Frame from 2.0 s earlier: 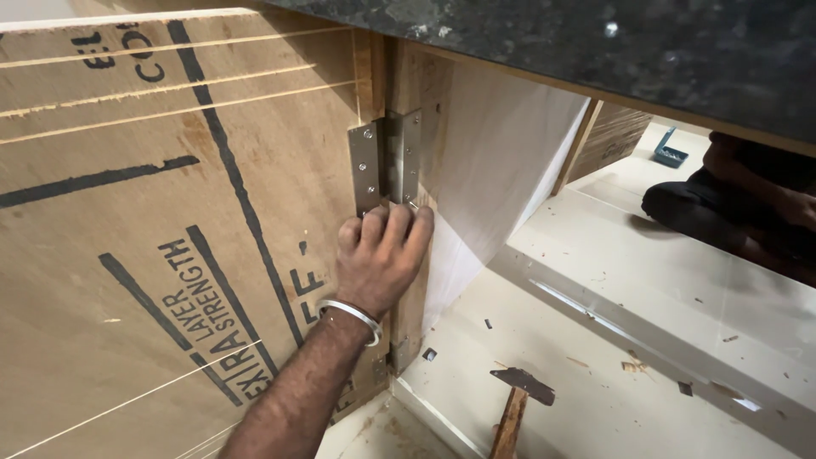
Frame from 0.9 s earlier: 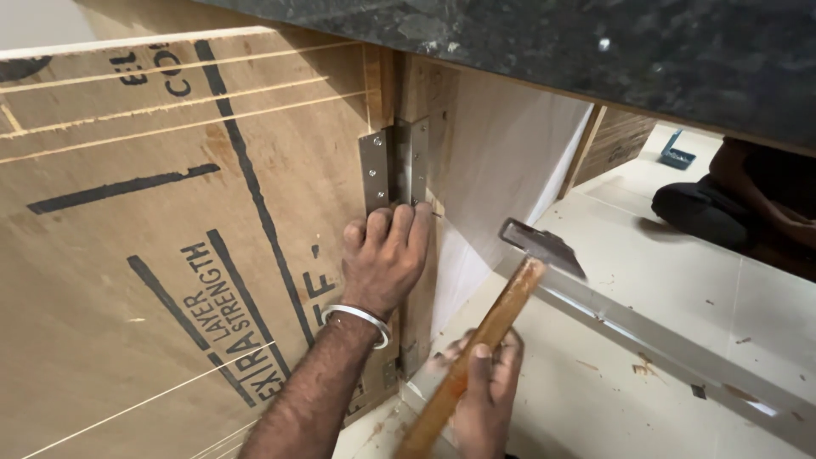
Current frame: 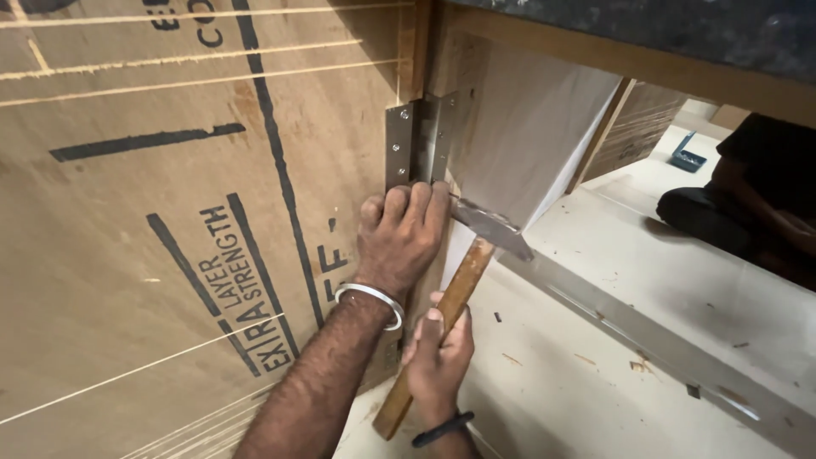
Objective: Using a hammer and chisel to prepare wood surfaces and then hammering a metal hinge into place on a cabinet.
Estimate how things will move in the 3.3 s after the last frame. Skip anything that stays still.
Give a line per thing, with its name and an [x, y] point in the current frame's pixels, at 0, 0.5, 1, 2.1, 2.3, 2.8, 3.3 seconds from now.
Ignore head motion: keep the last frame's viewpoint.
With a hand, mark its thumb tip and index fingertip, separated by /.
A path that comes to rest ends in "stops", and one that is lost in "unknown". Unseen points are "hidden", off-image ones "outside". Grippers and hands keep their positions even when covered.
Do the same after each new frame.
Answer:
wooden-handled hammer: [453, 303] [485, 304] [534, 340] [503, 316] [493, 320] [475, 326] [469, 299]
left hand: [439, 194]/[437, 187] [427, 215]/[431, 195] [425, 227]/[418, 177] [429, 226]/[419, 191] [424, 225]/[419, 191] [349, 144]/[319, 86] [343, 187]/[261, 128]
right hand: [431, 312]/[432, 299] [462, 311]/[462, 297] [487, 335]/[491, 325] [454, 325]/[445, 326] [462, 323]/[467, 317] [472, 340]/[450, 331] [473, 299]/[454, 293]

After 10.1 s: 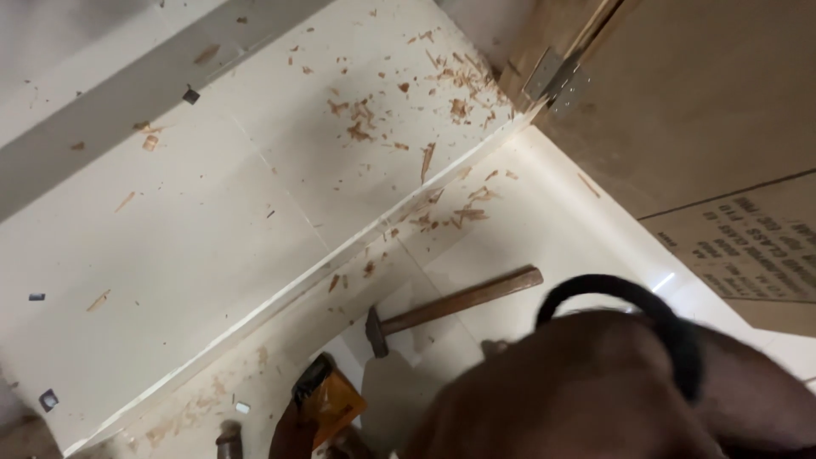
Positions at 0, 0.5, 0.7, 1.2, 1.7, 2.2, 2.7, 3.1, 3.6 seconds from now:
orange and black packet: hidden [334, 399] [333, 398] [316, 422] [306, 419] [313, 417] [295, 439] [274, 443] [280, 433]

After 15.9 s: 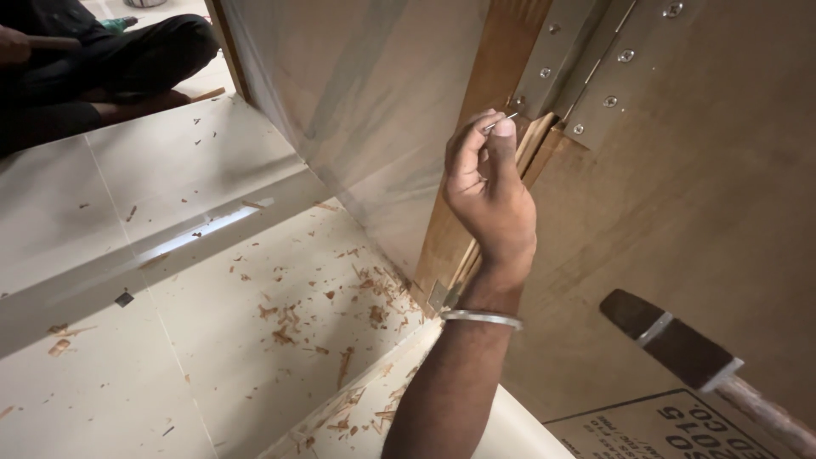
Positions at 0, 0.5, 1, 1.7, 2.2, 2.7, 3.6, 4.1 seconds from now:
wooden-handled hammer: hidden hidden hidden [536, 201] [524, 220] [520, 236] [498, 271] [552, 176]
small steel nail: [501, 122] [495, 118] hidden hidden hidden [460, 116] [450, 119] hidden
left hand: [503, 127]/[500, 116] [496, 123]/[494, 115] [479, 123]/[476, 121] [450, 126]/[440, 122] [446, 117]/[448, 114] [470, 120]/[469, 116] [455, 126]/[451, 118] [458, 126]/[451, 116]

